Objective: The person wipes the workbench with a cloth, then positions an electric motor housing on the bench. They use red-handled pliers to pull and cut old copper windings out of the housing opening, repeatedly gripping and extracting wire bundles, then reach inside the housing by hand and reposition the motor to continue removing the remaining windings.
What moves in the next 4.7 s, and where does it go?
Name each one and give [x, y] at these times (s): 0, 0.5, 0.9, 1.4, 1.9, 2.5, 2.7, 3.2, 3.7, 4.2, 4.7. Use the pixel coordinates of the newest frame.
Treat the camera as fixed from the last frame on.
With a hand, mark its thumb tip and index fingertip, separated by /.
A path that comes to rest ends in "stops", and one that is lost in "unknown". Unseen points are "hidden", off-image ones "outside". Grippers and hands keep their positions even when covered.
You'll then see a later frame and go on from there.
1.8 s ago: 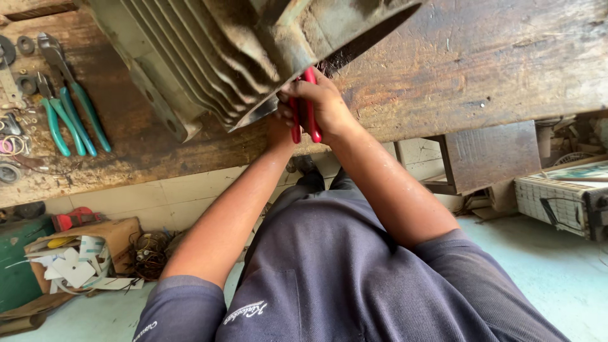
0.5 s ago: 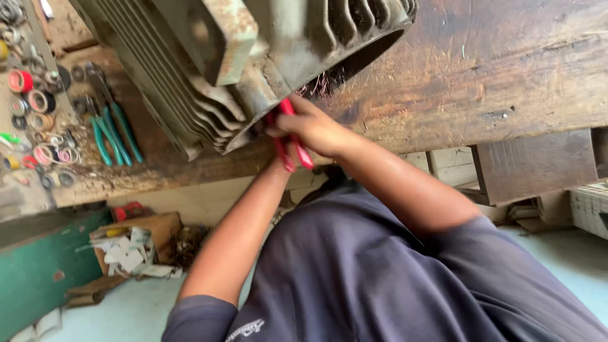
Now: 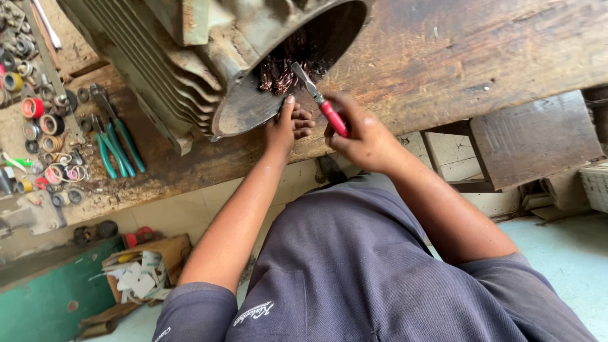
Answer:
red-handled pliers: [323, 105] [325, 77] [298, 89] [294, 87] [302, 73] [305, 65] [307, 62] [306, 63] [300, 59] [302, 65] [310, 67]
bundle of copper windings: [283, 70] [283, 70] [283, 70] [283, 70] [283, 70] [266, 83] [264, 85] [271, 78] [276, 70] [278, 80] [288, 87]
left hand: [290, 97]/[299, 107] [291, 91]/[300, 99] [287, 99]/[295, 102] [298, 113]/[307, 120] [285, 135]/[290, 136] [270, 110]/[274, 112] [275, 108]/[281, 115] [265, 109]/[258, 110] [254, 104]/[256, 107] [258, 114]/[255, 114] [265, 114]/[263, 114]
right hand: [332, 138]/[327, 102] [334, 99]/[318, 74] [289, 98]/[288, 81] [307, 104]/[290, 72] [307, 85]/[294, 70] [304, 70]/[304, 60] [305, 62]/[307, 48] [292, 62]/[293, 70] [302, 83]/[310, 66] [316, 90]/[321, 68] [322, 94]/[330, 67]

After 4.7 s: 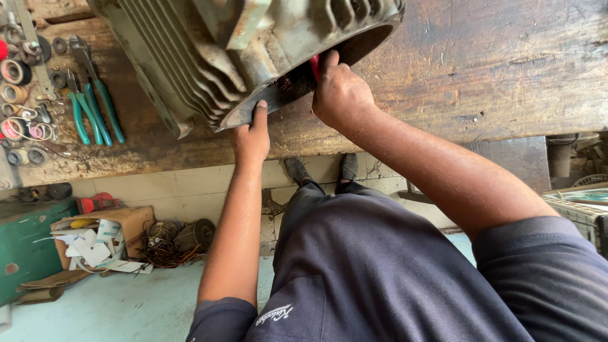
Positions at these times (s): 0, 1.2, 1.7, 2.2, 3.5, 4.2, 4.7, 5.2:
red-handled pliers: [315, 65] [304, 113] [296, 99] [337, 121] [416, 132] [408, 136] [433, 132] [433, 100]
bundle of copper windings: [293, 83] hidden hidden [288, 58] hidden hidden [266, 60] [267, 68]
left hand: [262, 103]/[259, 102] [265, 122]/[254, 110] [260, 108]/[255, 102] [270, 101]/[271, 113] [329, 31]/[317, 56] [296, 49]/[296, 56] [308, 54]/[307, 55] [322, 26]/[304, 37]
right hand: [323, 94]/[335, 68] [292, 97]/[289, 103] [285, 98]/[283, 87] [342, 148]/[328, 130] [410, 158]/[401, 128] [409, 159]/[393, 134] [437, 154]/[416, 132] [442, 130]/[416, 99]

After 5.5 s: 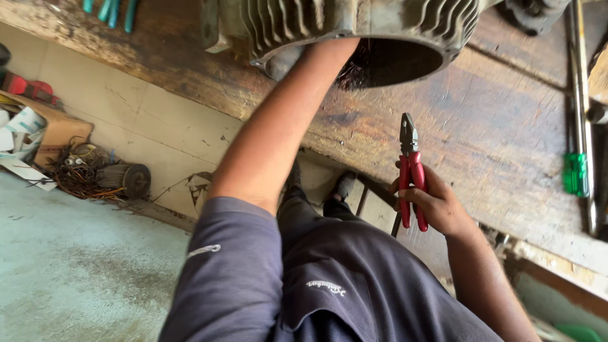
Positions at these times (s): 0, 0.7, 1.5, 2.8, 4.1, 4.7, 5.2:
red-handled pliers: [411, 169] [387, 157] [438, 141] [403, 110] [384, 77] [344, 103] [329, 114]
bundle of copper windings: [351, 72] [357, 82] [364, 92] hidden [350, 77] hidden hidden
left hand: [363, 20]/[352, 22] [363, 54]/[354, 44] [413, 89]/[407, 96] [322, 135]/[316, 124] [320, 130]/[320, 117] [273, 96]/[261, 78] [252, 88]/[263, 61]
right hand: [404, 191]/[400, 162] [383, 181]/[379, 153] [431, 171]/[435, 136] [391, 121]/[413, 119] [382, 91]/[398, 84] [332, 92]/[327, 89] [328, 86]/[319, 88]

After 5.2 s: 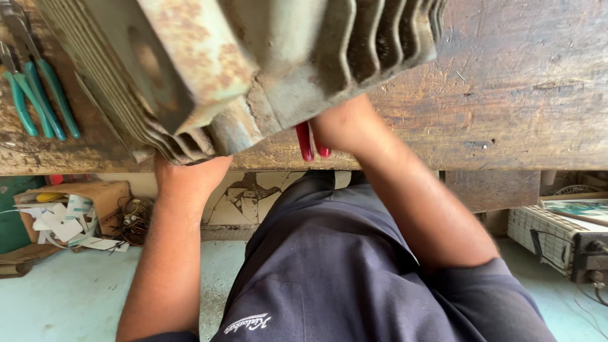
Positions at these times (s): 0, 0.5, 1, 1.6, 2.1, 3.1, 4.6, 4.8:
red-handled pliers: [310, 133] [288, 124] [306, 95] [301, 102] [269, 159] [304, 104] [344, 134] [371, 130]
bundle of copper windings: hidden hidden [292, 86] [315, 80] [309, 81] [296, 84] stops
left hand: [219, 136]/[214, 105] [231, 115]/[212, 97] [237, 112]/[212, 94] [237, 112]/[218, 97] [223, 132]/[208, 103] [236, 106]/[208, 89] [243, 105]/[207, 91] [263, 143]/[227, 152]
right hand: [295, 104]/[286, 107] [275, 138]/[266, 111] [311, 110]/[299, 80] [287, 117]/[279, 96] [251, 125]/[247, 124] [300, 126]/[283, 100] [340, 160]/[331, 127] [363, 156]/[353, 127]

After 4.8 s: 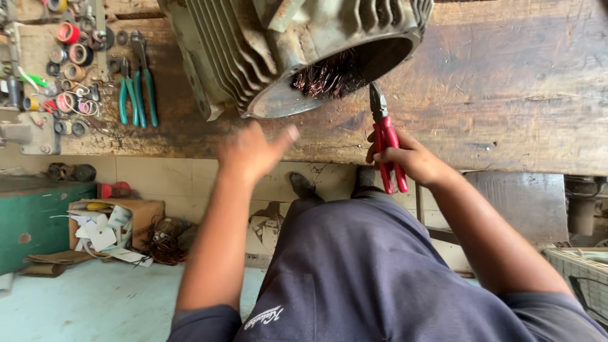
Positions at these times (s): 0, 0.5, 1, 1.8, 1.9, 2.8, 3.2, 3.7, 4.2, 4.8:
red-handled pliers: [386, 136] [409, 142] [419, 140] [424, 141] [425, 143] [420, 139] [423, 134] [419, 133] [411, 133] [413, 99]
bundle of copper windings: [325, 76] [331, 55] [320, 48] [339, 69] [321, 59] [314, 75] [342, 62] [344, 69] [307, 79] [316, 74]
left hand: [295, 137]/[264, 147] [321, 74]/[321, 74] [337, 77]/[332, 76] [326, 43]/[318, 42] [343, 69]/[337, 66] [361, 98]/[364, 45] [372, 67]/[337, 46] [369, 83]/[334, 45] [394, 103]/[346, 56] [361, 163]/[352, 119]
right hand: [379, 156]/[371, 135] [402, 162]/[395, 134] [411, 160]/[405, 132] [419, 160]/[413, 134] [420, 161]/[413, 136] [418, 157]/[411, 133] [421, 152]/[413, 128] [417, 150]/[409, 128] [410, 151]/[402, 128] [407, 122]/[425, 93]

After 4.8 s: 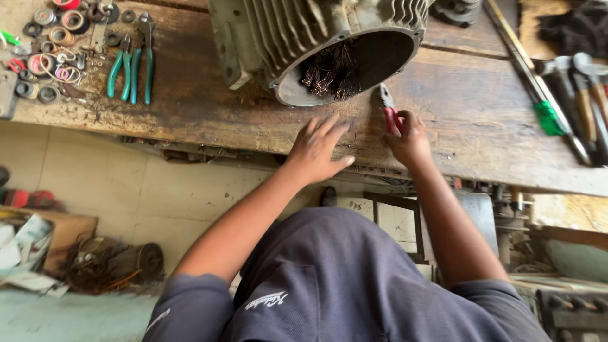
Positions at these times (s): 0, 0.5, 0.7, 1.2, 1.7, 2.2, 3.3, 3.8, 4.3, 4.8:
left hand: [350, 162]/[344, 123] [287, 214]/[283, 196] [300, 192]/[298, 175] [326, 175]/[326, 164] [298, 143]/[360, 128] [329, 148]/[375, 131] [260, 181]/[261, 177] [235, 149]/[237, 163] [206, 93]/[210, 104] [195, 32]/[197, 42]
right hand: [385, 135]/[399, 113] [343, 77]/[364, 55] [315, 70]/[343, 57] [310, 78]/[344, 58] [343, 162]/[355, 116] [369, 121]/[371, 99] [351, 187]/[347, 174] [243, 172]/[239, 151] [343, 82]/[348, 59] outside

